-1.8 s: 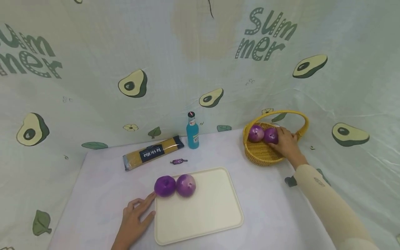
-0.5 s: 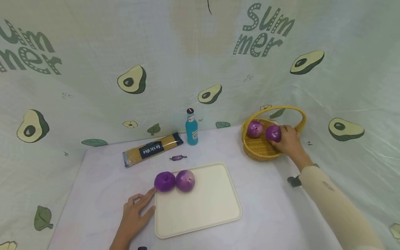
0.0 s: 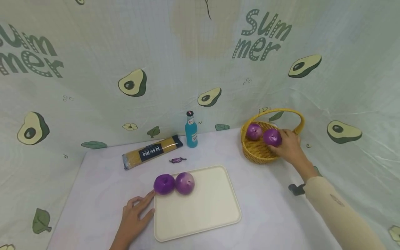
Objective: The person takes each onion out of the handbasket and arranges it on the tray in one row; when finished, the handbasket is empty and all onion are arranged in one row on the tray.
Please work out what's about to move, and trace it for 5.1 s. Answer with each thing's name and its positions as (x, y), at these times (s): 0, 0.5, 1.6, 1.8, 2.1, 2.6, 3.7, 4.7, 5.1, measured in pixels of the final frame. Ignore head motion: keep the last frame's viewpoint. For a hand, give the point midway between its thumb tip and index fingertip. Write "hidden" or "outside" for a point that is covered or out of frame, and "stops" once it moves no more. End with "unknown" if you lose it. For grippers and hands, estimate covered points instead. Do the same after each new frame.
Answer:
purple onion: (272, 138) (268, 140) (254, 148) (249, 149) (243, 153) (233, 160) (216, 169) (205, 175) (204, 176)
right hand: (278, 140) (274, 142) (260, 151) (255, 154) (248, 158) (238, 164) (220, 173) (209, 179) (207, 179)

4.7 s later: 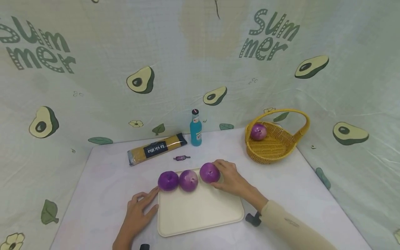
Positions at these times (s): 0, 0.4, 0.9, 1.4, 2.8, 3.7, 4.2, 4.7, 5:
right hand: (213, 177) (211, 177) (209, 177) (209, 178) (247, 151) (261, 139) (263, 136) (264, 132) (264, 131)

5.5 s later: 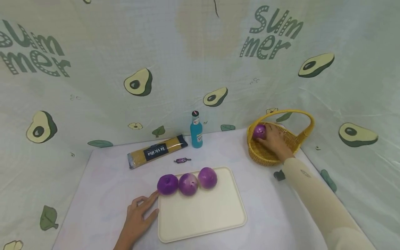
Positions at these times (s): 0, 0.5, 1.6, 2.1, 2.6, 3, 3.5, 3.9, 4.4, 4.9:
purple onion: (260, 133) (262, 134) (262, 134) (267, 137) (269, 141) (272, 145) (269, 147) (264, 150) (256, 155) (245, 162)
right hand: (265, 131) (269, 132) (270, 134) (273, 137) (276, 141) (278, 145) (277, 149) (271, 153) (261, 158) (250, 165)

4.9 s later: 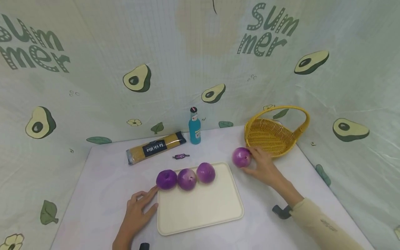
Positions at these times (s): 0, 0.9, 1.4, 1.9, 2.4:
purple onion: (242, 158) (229, 165) (225, 168) stops
right hand: (247, 160) (233, 169) (229, 171) (227, 171) (226, 171)

